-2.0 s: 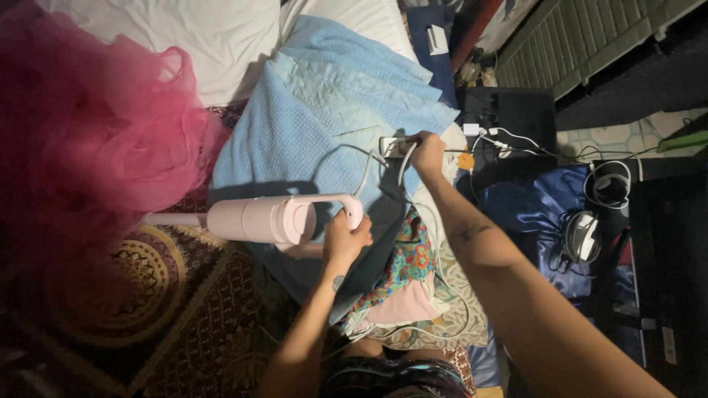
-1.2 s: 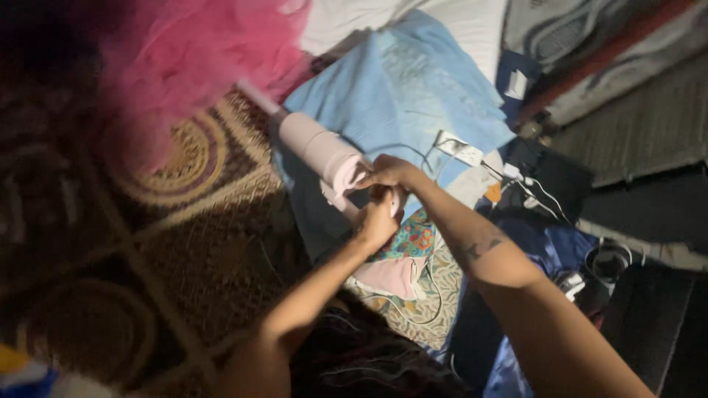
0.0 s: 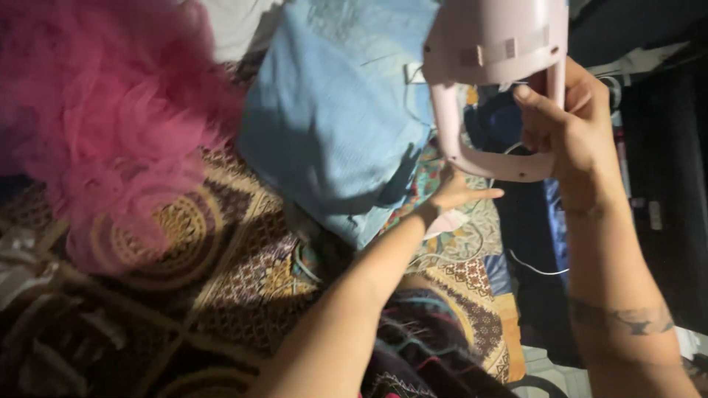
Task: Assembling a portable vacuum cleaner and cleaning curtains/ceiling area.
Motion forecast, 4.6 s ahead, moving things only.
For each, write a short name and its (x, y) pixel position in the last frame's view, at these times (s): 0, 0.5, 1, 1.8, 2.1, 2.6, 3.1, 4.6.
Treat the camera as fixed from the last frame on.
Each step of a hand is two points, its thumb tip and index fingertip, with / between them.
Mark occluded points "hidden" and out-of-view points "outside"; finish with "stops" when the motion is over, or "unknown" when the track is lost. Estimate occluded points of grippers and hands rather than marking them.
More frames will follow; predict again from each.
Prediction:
pink stick vacuum cleaner: (498, 33) outside outside outside outside outside outside outside
white power cord: (448, 256) (378, 248) (229, 218) (258, 322) stops
left hand: (497, 200)/(475, 150) (368, 215)/(371, 210) outside (154, 15)/(194, 9) (177, 5)/(243, 5) (256, 21)/outside outside outside
right hand: (517, 93)/(527, 90) (522, 54)/(531, 49) (520, 14)/(519, 17) (367, 109)/(373, 123) (309, 121)/(308, 142) (318, 134)/(310, 141) (350, 34)/(336, 80) outside

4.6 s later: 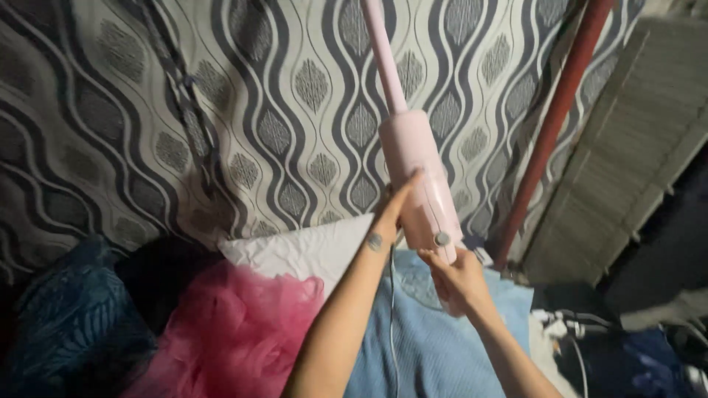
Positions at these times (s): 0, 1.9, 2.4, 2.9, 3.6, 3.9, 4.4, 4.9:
pink stick vacuum cleaner: (418, 177) (484, 64) outside outside outside outside outside outside
left hand: (418, 179)/(411, 182) (495, 49)/(471, 73) outside outside outside outside outside outside

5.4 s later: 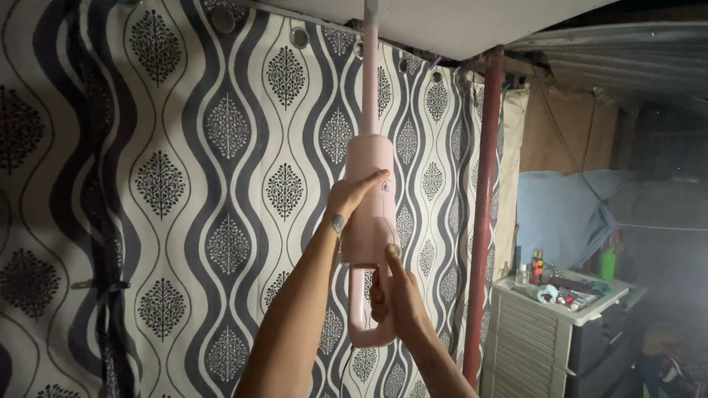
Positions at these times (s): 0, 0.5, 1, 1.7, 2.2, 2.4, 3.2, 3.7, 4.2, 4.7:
pink stick vacuum cleaner: (370, 197) (372, 198) (374, 204) (376, 190) (383, 193) (386, 194) (429, 204) (469, 216) (526, 231) (497, 268)
left hand: (382, 174)/(363, 189) (381, 175)/(368, 188) (386, 181)/(372, 193) (391, 166)/(374, 164) (400, 170)/(388, 185) (404, 170)/(391, 185) (441, 184)/(424, 188) (485, 181)/(453, 204) (559, 189)/(515, 199) (503, 245)/(484, 235)
right hand: (392, 249)/(381, 285) (396, 255)/(380, 290) (399, 264)/(383, 302) (403, 244)/(385, 282) (412, 257)/(391, 295) (418, 259)/(397, 300) (478, 288)/(454, 337) (543, 321)/(511, 384) (610, 351)/outside (574, 373)/outside

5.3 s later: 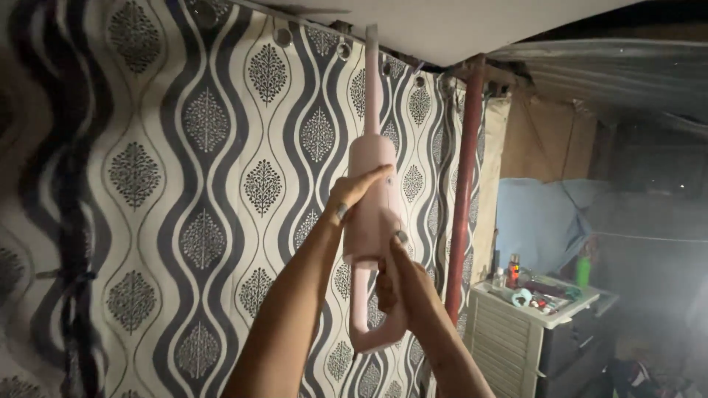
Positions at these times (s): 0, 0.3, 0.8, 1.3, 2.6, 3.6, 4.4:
pink stick vacuum cleaner: (372, 193) (364, 176) (361, 170) (361, 172) (400, 192) (426, 231) (347, 180)
left hand: (390, 169)/(372, 179) (381, 153)/(365, 159) (375, 148)/(366, 161) (375, 151)/(363, 166) (421, 162)/(398, 181) (442, 198)/(427, 197) (358, 148)/(353, 165)
right hand: (399, 241)/(384, 269) (387, 213)/(371, 239) (379, 210)/(364, 233) (370, 219)/(365, 243) (417, 266)/(423, 306) (461, 308)/(463, 348) (366, 242)/(360, 274)

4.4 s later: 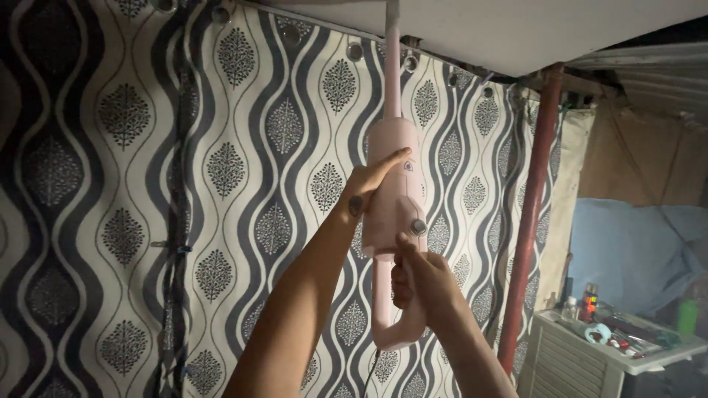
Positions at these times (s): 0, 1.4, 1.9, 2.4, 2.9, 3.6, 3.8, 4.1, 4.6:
pink stick vacuum cleaner: (393, 179) (349, 187) (359, 198) (318, 225) (149, 201) (65, 162) (60, 163) (52, 169) (50, 194)
left hand: (406, 151)/(402, 168) (357, 157)/(357, 176) (367, 163)/(363, 184) (327, 192)/(319, 209) (164, 163)/(178, 192) (86, 130)/(99, 158) (84, 131)/(98, 159) (73, 132)/(90, 166) (69, 149)/(88, 182)
right hand: (405, 235)/(397, 265) (354, 270)/(353, 313) (369, 298)/(363, 350) (331, 336)/(331, 390) (161, 288)/(159, 333) (47, 257)/(38, 302) (48, 265)/(41, 314) (46, 290)/(35, 346) (61, 358)/outside

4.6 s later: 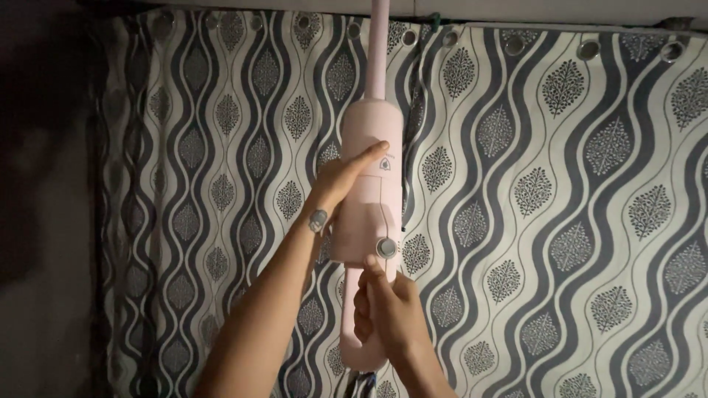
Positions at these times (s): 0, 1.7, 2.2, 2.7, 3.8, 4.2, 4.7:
pink stick vacuum cleaner: (371, 175) outside hidden hidden hidden hidden hidden
left hand: (382, 151)/(373, 169) outside unknown

